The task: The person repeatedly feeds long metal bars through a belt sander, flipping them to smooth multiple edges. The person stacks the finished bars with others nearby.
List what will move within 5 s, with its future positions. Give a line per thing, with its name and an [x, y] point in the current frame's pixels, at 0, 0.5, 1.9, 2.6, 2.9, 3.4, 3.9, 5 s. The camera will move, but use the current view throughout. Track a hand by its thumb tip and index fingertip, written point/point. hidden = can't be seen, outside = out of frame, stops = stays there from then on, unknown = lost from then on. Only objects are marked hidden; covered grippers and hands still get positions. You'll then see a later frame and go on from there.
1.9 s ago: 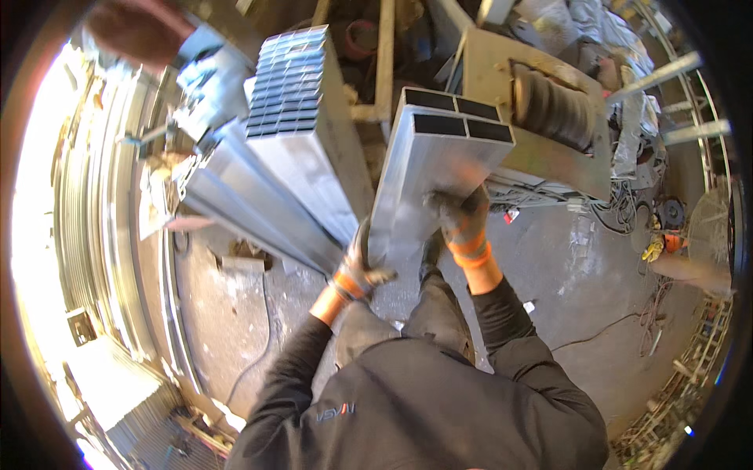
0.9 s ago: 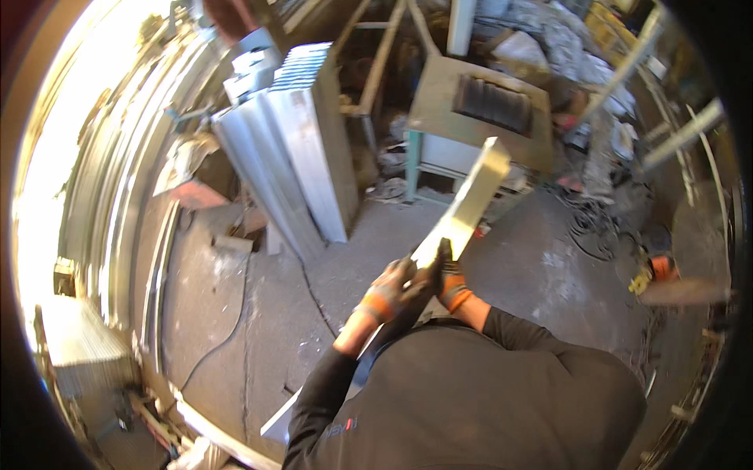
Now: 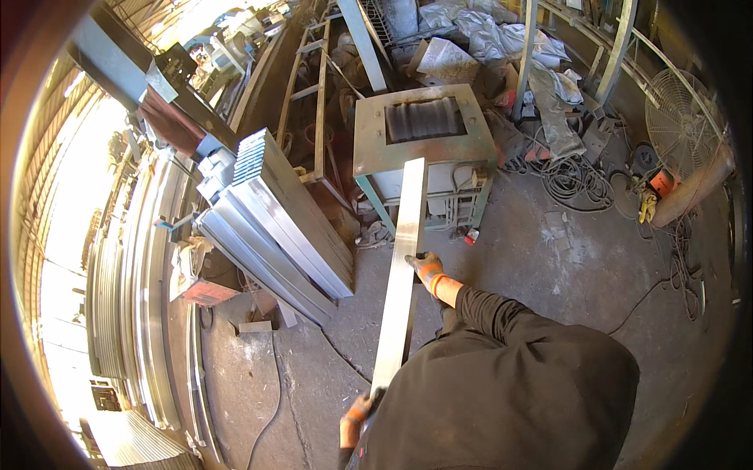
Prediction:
bundle of rectangular metal bars: [400, 276] [423, 245] [436, 180] [441, 219] [434, 164] [438, 115] [446, 170] [430, 110]
left hand: [380, 391]/[377, 393] [396, 390]/[398, 396] [432, 263]/[450, 268] [428, 361]/[436, 367] [448, 256]/[432, 264] [452, 172]/[439, 186] [458, 291]/[443, 303] [448, 165]/[431, 165]
right hand: [406, 258]/[416, 261] [426, 214]/[439, 212] [422, 139]/[422, 125] [437, 204]/[439, 183] [417, 147]/[423, 130] [422, 96]/[424, 87] [432, 170]/[435, 154] [419, 88]/[421, 75]

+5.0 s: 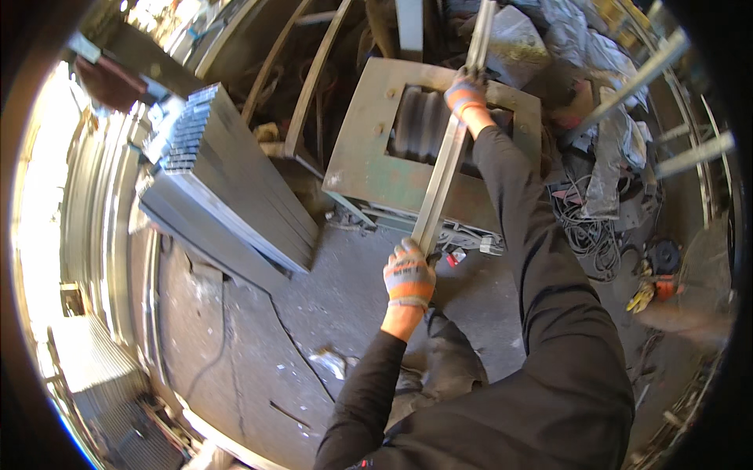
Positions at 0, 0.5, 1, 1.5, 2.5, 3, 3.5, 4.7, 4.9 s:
bundle of rectangular metal bars: [453, 139] [438, 214] [393, 339] [417, 261] [417, 313] [370, 396] [293, 457] [356, 390] [357, 389]
left hand: [437, 255]/[411, 247] [406, 351]/[383, 346] [358, 443]/[337, 442] [374, 388]/[365, 375] [386, 395]/[374, 387] [340, 469]/[325, 468] outside outside/[306, 468] [309, 463]/[310, 457]
right hand: [453, 83]/[464, 64] [438, 161]/[449, 133] [380, 325]/[396, 299] [434, 213]/[440, 187] [436, 223]/[443, 214] [348, 394]/[346, 363] [292, 442]/[268, 442] [344, 393]/[361, 374] [367, 398]/[364, 393]

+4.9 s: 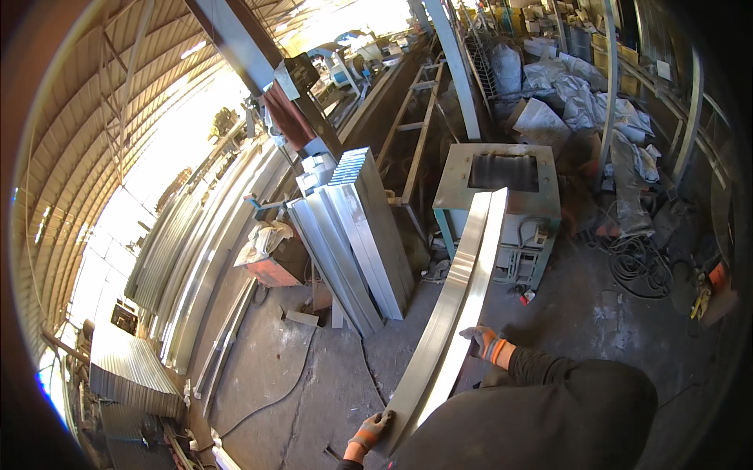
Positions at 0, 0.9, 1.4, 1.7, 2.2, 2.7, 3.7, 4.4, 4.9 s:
bundle of rectangular metal bars: [456, 311] [454, 310] [459, 307] [460, 304] [479, 256] [498, 197] [497, 224] [484, 280] [496, 215]
left hand: [390, 412]/[390, 418] [419, 440]/[404, 421] [430, 438]/[413, 422] [429, 436]/[411, 420] [435, 380]/[414, 377] [488, 252]/[479, 261] [478, 299]/[473, 310] [443, 400]/[428, 396] [482, 297]/[474, 306]
right hand: [463, 331]/[459, 331] [467, 308]/[444, 317] [453, 313]/[453, 310] [451, 316]/[456, 312] [460, 264]/[482, 256] [485, 180]/[494, 169] [487, 213]/[493, 197] [462, 294]/[479, 265] [503, 207]/[506, 190]

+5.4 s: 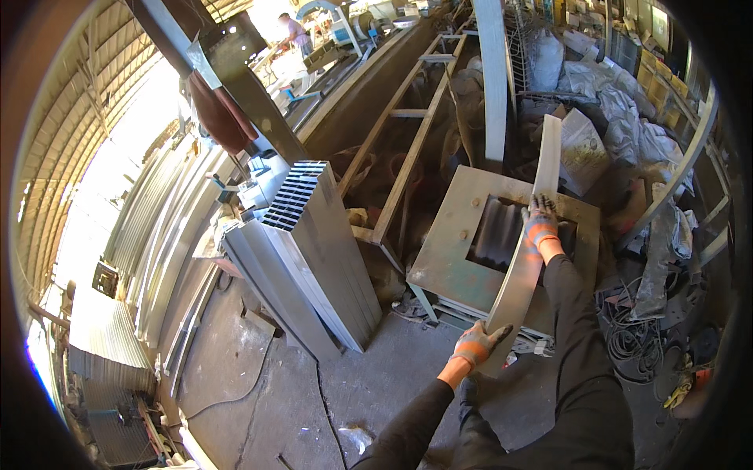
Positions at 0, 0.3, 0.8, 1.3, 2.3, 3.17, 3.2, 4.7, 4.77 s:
bundle of rectangular metal bars: [532, 241] [526, 276] [462, 402] [369, 464] [470, 448] [537, 290] [536, 289] [527, 297] [529, 294]
left hand: [509, 327]/[487, 334] [480, 380]/[467, 370] outside outside outside [474, 386]/[489, 408] [472, 389]/[487, 411] [475, 393]/[462, 394] [477, 390]/[465, 393]
right hand: [524, 209]/[535, 195] [514, 248]/[526, 231] [445, 392]/[466, 373] outside/[325, 462] [501, 416]/[505, 398] [544, 227]/[552, 208] [542, 232]/[551, 212] [517, 243]/[539, 225] [523, 240]/[539, 222]

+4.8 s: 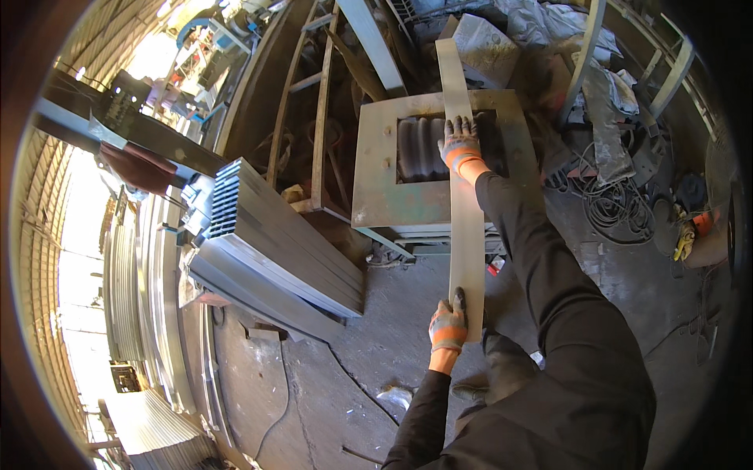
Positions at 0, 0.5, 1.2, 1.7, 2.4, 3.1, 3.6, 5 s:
bundle of rectangular metal bars: [466, 188] [461, 283] [454, 301] [463, 177] [457, 323] [458, 235] [460, 207] [438, 399]
left hand: [458, 298]/[451, 307] [440, 406]/[436, 407] [444, 441]/[424, 438] [470, 313]/[448, 310] [448, 450]/[430, 446] [454, 368]/[432, 358] [467, 327]/[446, 328] outside
right hand: [439, 143]/[449, 121] [445, 256]/[453, 227] [438, 281]/[448, 249] [452, 139]/[454, 117] [443, 317]/[451, 288] [445, 203]/[445, 187] [441, 178]/[447, 152] [457, 393]/[445, 388]

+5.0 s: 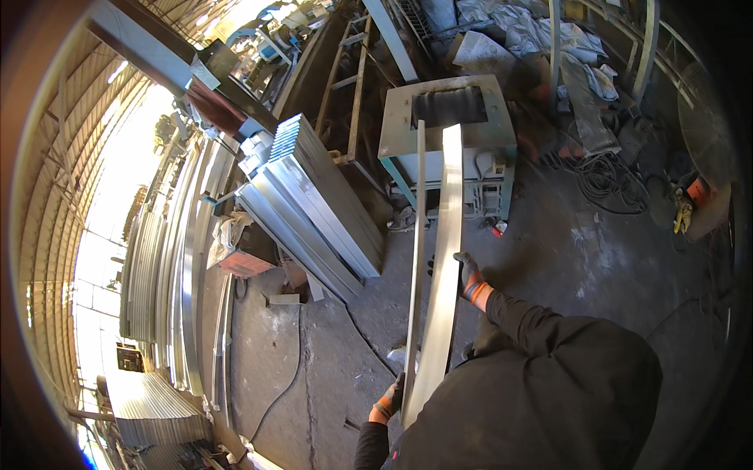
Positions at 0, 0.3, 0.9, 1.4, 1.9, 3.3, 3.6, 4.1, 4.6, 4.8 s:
bundle of rectangular metal bars: [440, 270] [425, 270] [415, 261] [446, 200] [456, 120] [433, 208] [442, 158] [449, 116] [448, 167] [447, 208]
left hand: [407, 379]/[414, 383] [401, 392]/[410, 388] [426, 393]/[406, 385] [437, 310]/[435, 312] [453, 171]/[454, 182] [425, 324]/[409, 319] [442, 237]/[431, 248] [450, 163]/[446, 164] [447, 260]/[435, 270] [440, 314]/[430, 316]
right hand: [455, 255]/[446, 256] [444, 244]/[431, 246] [417, 242]/[418, 245] [437, 183]/[447, 159] [445, 109]/[443, 110] [440, 190]/[445, 165] [451, 139]/[451, 127] [435, 100]/[442, 90] [431, 162]/[440, 144] [427, 205]/[439, 183]

